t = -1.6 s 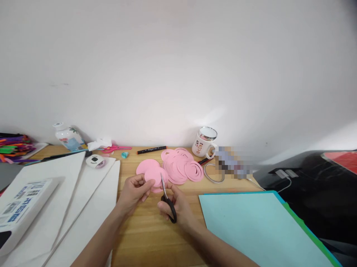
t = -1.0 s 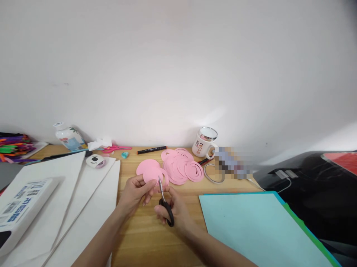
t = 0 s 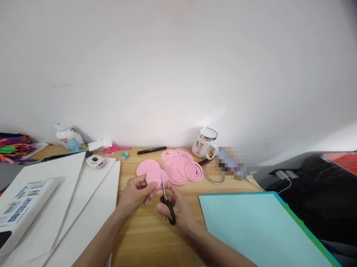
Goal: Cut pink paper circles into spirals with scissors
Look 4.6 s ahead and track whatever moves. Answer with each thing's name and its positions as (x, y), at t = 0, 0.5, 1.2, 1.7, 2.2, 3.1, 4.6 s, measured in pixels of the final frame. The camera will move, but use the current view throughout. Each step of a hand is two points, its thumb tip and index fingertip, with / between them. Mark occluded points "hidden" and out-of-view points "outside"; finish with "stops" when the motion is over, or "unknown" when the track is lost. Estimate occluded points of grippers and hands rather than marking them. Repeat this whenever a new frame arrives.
left hand: (158, 183)/(152, 191) (157, 182)/(149, 190) (159, 182)/(154, 196) (162, 186)/(156, 198) (158, 182)/(152, 196) stops

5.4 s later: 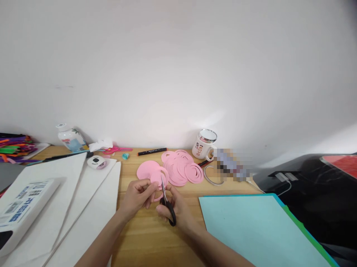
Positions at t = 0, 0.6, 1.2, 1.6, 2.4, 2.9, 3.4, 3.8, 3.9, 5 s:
black-handled scissors: (166, 200) (166, 201) (166, 200) (166, 200) (166, 199) (165, 201) (164, 203) (165, 202) (166, 201) (174, 191)
pink paper spiral: (158, 182) (157, 187) (160, 181) (158, 182) (159, 182) (157, 183) (154, 184) (157, 187) (158, 191) (163, 195)
small pink paper scrap: hidden hidden hidden hidden hidden hidden hidden hidden (157, 184) (154, 237)
left hand: (158, 183)/(152, 199) (158, 182)/(152, 196) (160, 184)/(154, 201) (155, 182)/(150, 197) (158, 184)/(153, 199) (154, 179)/(152, 190) (152, 178)/(150, 187) (157, 183)/(154, 191) (156, 182)/(154, 190) (163, 190)/(159, 195)
right hand: (154, 209)/(160, 193) (154, 209)/(160, 194) (154, 211)/(161, 193) (155, 209)/(161, 193) (155, 210)/(161, 192) (154, 211)/(160, 193) (152, 215)/(159, 196) (153, 211)/(160, 193) (154, 209)/(161, 193) (168, 190)/(171, 186)

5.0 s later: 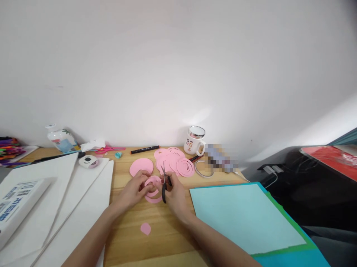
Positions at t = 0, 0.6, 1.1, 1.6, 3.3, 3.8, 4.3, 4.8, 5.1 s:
black-handled scissors: (165, 184) (188, 168) (190, 165) (186, 163) (185, 164) (188, 169) (166, 193) (199, 158) (181, 163)
pink paper spiral: (154, 189) (170, 169) (176, 165) (176, 166) (177, 177) (178, 180) (168, 182) (184, 167) (178, 170)
pink paper circle: (141, 166) (141, 166) (142, 167) (141, 167) hidden hidden hidden outside (130, 220)
left hand: (154, 184)/(151, 189) (145, 176)/(143, 171) (141, 176)/(141, 176) (138, 173)/(141, 173) unknown
right hand: (159, 184)/(162, 180) (179, 164)/(184, 163) (183, 162)/(188, 157) (180, 163)/(183, 161) (177, 164)/(181, 160) (180, 170)/(181, 162) (171, 194)/(165, 189) (185, 161)/(191, 160) (178, 165)/(180, 160)

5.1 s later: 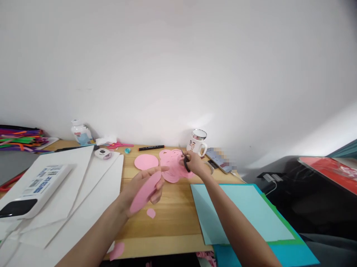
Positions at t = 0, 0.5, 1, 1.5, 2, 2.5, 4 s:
black-handled scissors: (185, 159) (177, 166) (176, 168) (164, 181) stops
pink paper circle: (145, 192) (151, 172) (161, 167) (148, 158) (152, 164) (152, 164) (153, 167)
left hand: (161, 178)/(169, 169) (158, 167)/(159, 166) (162, 171)/(157, 178) (152, 163)/(151, 172) (158, 170)/(155, 182) (159, 171)/(155, 183) (160, 176)/(151, 185)
right hand: (182, 160)/(184, 157) (168, 167)/(170, 166) (165, 170)/(171, 169) (154, 188)/(159, 180) (157, 184)/(160, 181) stops

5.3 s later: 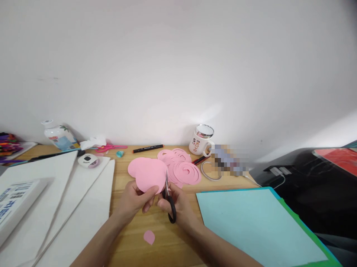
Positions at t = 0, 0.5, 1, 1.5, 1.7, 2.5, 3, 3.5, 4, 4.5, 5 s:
left hand: (158, 188)/(150, 204) (156, 182)/(151, 197) (158, 186)/(149, 203) (156, 186)/(147, 202) (156, 184)/(146, 201) (158, 187)/(147, 204) (156, 186)/(145, 200) (156, 185)/(144, 201) (156, 185)/(143, 199) (154, 180)/(147, 196) (155, 185)/(142, 198)
right hand: (157, 205)/(162, 197) (156, 202)/(162, 197) (155, 206)/(161, 194) (156, 204)/(161, 195) (158, 203)/(162, 195) (154, 207)/(162, 193) (156, 203)/(162, 194) (153, 206)/(161, 195) (155, 203)/(162, 193) (154, 204)/(161, 197) (154, 207)/(162, 186)

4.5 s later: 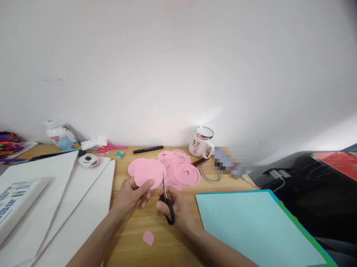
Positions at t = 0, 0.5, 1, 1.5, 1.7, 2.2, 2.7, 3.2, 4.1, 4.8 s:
right hand: (154, 205)/(161, 198) (153, 208)/(162, 187) (155, 203)/(161, 188) (153, 208)/(161, 188) (153, 207)/(162, 187) (155, 203)/(161, 188) (150, 206)/(159, 191) (153, 205)/(162, 186) stops

